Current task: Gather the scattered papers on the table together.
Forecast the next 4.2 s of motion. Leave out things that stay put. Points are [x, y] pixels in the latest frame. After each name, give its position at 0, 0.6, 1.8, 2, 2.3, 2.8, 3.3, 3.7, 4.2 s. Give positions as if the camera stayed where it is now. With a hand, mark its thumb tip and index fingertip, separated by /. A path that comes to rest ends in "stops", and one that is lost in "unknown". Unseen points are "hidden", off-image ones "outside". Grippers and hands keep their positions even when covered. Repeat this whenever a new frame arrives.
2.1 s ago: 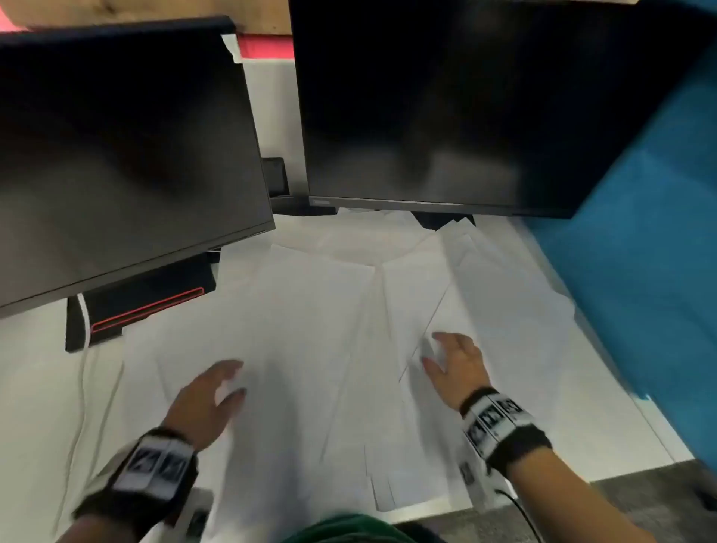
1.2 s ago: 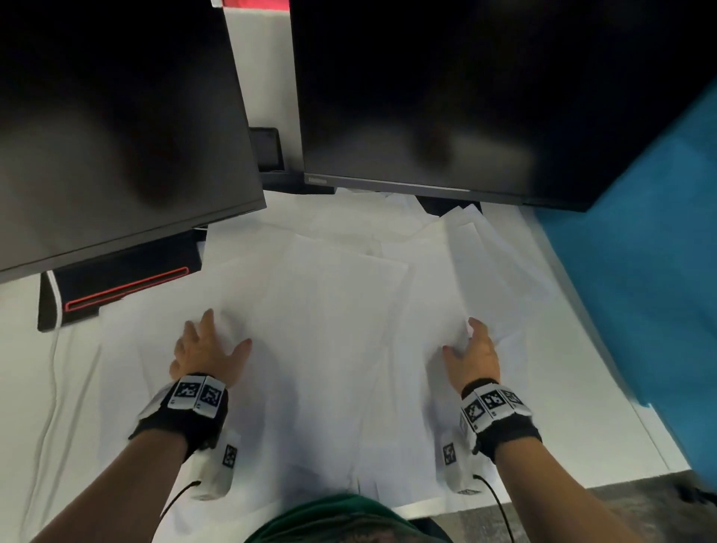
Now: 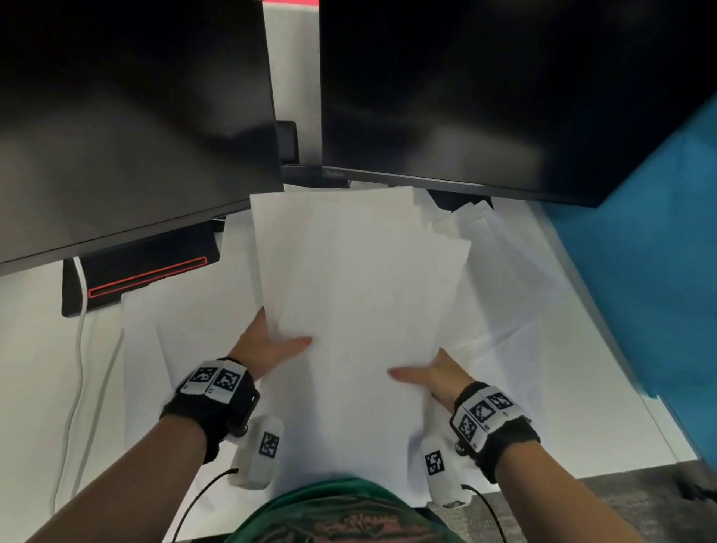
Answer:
stack of white papers: [350, 336] [359, 339] [344, 348] [333, 343] [323, 336] [313, 360] stops
left hand: [315, 339]/[294, 311] [246, 343]/[215, 312] [277, 336]/[267, 345] [280, 311]/[267, 321] [301, 340]/[286, 333] [264, 357]/[258, 352] [263, 363]/[260, 357] [262, 365]/[260, 358] [260, 367]/[261, 363]
right hand: [378, 371]/[389, 350] [407, 344]/[414, 334] [396, 358]/[398, 346] [378, 356]/[381, 339] [352, 348]/[362, 329] [472, 334]/[509, 340] [464, 338]/[490, 345] [460, 330]/[488, 335] [491, 322]/[502, 321]

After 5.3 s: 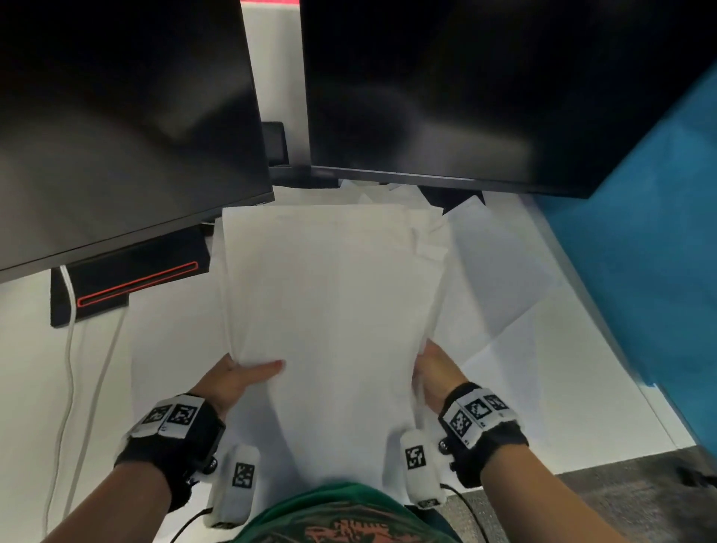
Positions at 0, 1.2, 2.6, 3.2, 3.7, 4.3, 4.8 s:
stack of white papers: [334, 347] [326, 356] [316, 372] [309, 367] [316, 368] stops
bunch of white paper sheets: hidden hidden [462, 290] [449, 301] [424, 313] [427, 297] [472, 285]
left hand: [291, 362]/[287, 366] [285, 361]/[282, 361] [261, 359]/[262, 363] [253, 362]/[256, 365] [259, 362]/[259, 362] [261, 364]/[264, 366] [263, 365]/[266, 369]
right hand: [397, 356]/[383, 340] [419, 349]/[407, 332] [483, 313]/[525, 316] [481, 312]/[499, 297] [415, 337]/[422, 321] [426, 329]/[432, 323] [522, 304]/[521, 302]

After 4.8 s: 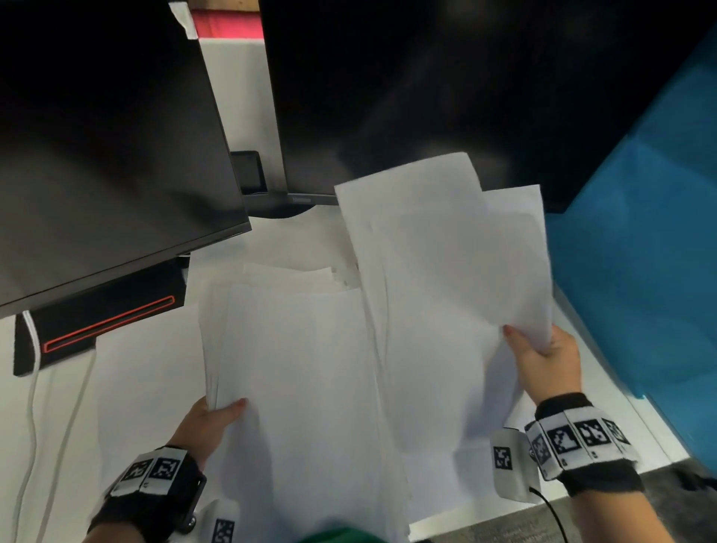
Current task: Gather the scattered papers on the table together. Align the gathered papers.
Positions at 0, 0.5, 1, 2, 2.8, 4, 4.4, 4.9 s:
stack of white papers: [303, 403] [283, 405] [327, 376] [366, 369] [375, 370] [371, 382] [370, 385] [368, 388]
bunch of white paper sheets: [454, 308] [372, 286] hidden hidden hidden hidden hidden hidden
bunch of white paper sheets: [151, 383] [151, 383] [151, 383] [214, 378] [250, 364] [253, 377] [250, 378] [246, 400]
left hand: [244, 403]/[248, 407] [248, 394]/[248, 398] [236, 348]/[267, 370] [182, 398]/[123, 390] [236, 388]/[215, 369] [258, 398]/[239, 397] [245, 399]/[233, 389] [221, 415]/[216, 384]
right hand: [505, 325]/[504, 324] [433, 316]/[432, 304] [367, 382]/[373, 357] [406, 361]/[408, 351] [409, 364]/[409, 356] [407, 377]/[406, 364] stops

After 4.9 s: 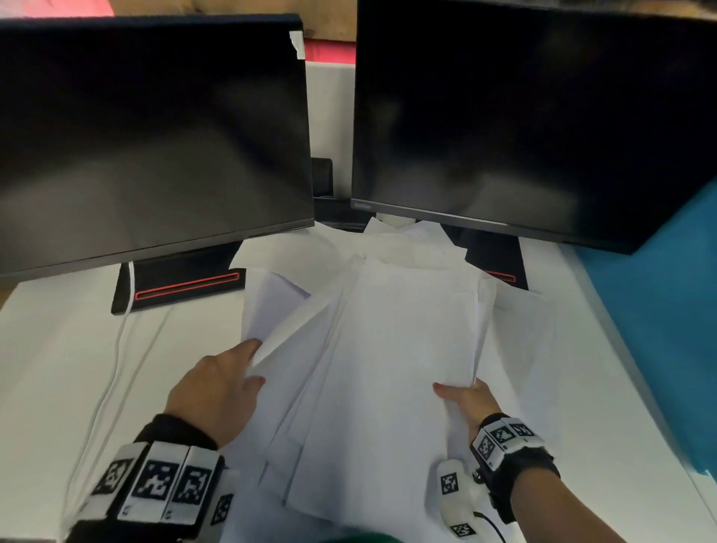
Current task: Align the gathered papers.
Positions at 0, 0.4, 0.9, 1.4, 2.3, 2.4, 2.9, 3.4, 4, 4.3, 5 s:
stack of white papers: [394, 392] [399, 403] [430, 371] [371, 391] [397, 393] [397, 386] [374, 387] [336, 373] [302, 364] [294, 358] [293, 358]
bunch of white paper sheets: [286, 364] [302, 383] [327, 360] hidden hidden hidden hidden hidden hidden hidden hidden
bunch of white paper sheets: hidden hidden hidden hidden hidden hidden hidden hidden [410, 281] [401, 283] [424, 332]
left hand: [263, 373]/[262, 347] [234, 416]/[277, 357] [234, 327]/[235, 294] [309, 394]/[286, 363] [327, 394]/[325, 382] [314, 379]/[321, 375] [318, 380]/[312, 368] [277, 377]/[278, 383] [254, 369]/[245, 375] [241, 365]/[243, 371] [242, 356]/[233, 366]
right hand: [431, 388]/[435, 376] [431, 388]/[437, 378] [432, 388]/[438, 382] [429, 400]/[430, 383] [488, 335]/[466, 342] [486, 328]/[461, 335] [431, 344]/[425, 339] [437, 355]/[443, 344] [399, 312]/[426, 321] [414, 333]/[416, 332] [448, 392]/[453, 405]

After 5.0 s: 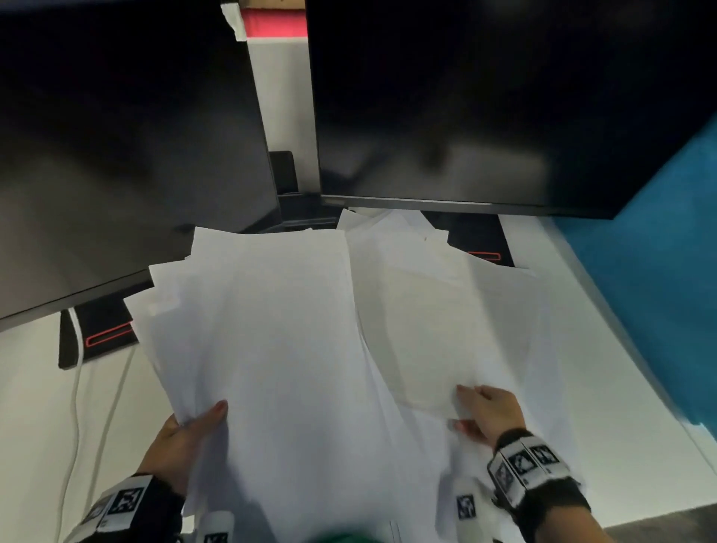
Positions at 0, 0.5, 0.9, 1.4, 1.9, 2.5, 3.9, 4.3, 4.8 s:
stack of white papers: [286, 383] [303, 389] [304, 388] [313, 389] [315, 391] [321, 393] [323, 395] [320, 395] [317, 393]
bunch of white paper sheets: [420, 330] [425, 349] [430, 350] [431, 354] [432, 360] [447, 374] [438, 359] [441, 356] [515, 240]
left hand: [229, 396]/[220, 403] [249, 406]/[246, 417] [255, 403]/[247, 411] [254, 405]/[256, 413] [259, 404]/[258, 411] [262, 403]/[265, 412] stops
right hand: [453, 390]/[461, 404] [443, 320]/[462, 291] [474, 359]/[484, 347] [438, 355]/[464, 328] [447, 361]/[468, 335] [492, 344]/[492, 333] [434, 365]/[460, 345] [450, 368]/[472, 359] [570, 294]/[575, 324]

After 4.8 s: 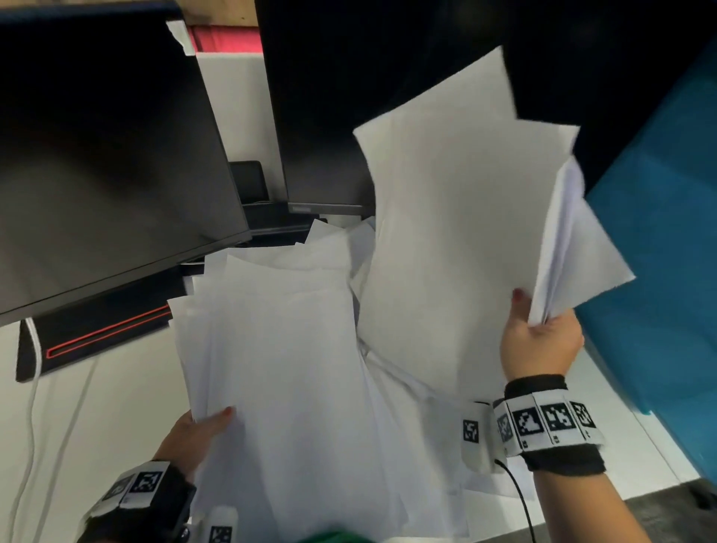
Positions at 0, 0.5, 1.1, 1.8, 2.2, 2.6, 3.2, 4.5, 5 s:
stack of white papers: [286, 397] [266, 403] [318, 376] [304, 382] [302, 394] [274, 396] [257, 382] [293, 392] [292, 393]
bunch of white paper sheets: [465, 241] [361, 323] hidden hidden hidden hidden hidden hidden hidden
bunch of white paper sheets: hidden hidden hidden [445, 333] [445, 333] [411, 329] [408, 331] [405, 340] [429, 327]
left hand: [233, 412]/[236, 417] [234, 411]/[239, 418] [253, 412]/[254, 401] [257, 418]/[254, 384] [259, 409]/[255, 399] [215, 423]/[215, 421] [209, 410]/[201, 417] [246, 417]/[239, 407] [245, 416]/[237, 406]
right hand: [517, 290]/[521, 318] [428, 329]/[433, 334] [385, 354]/[409, 315] [354, 382]/[359, 361] [351, 374]/[353, 363] [422, 315]/[431, 317] [451, 318]/[456, 319] [399, 369]/[412, 364] [468, 359]/[469, 348]

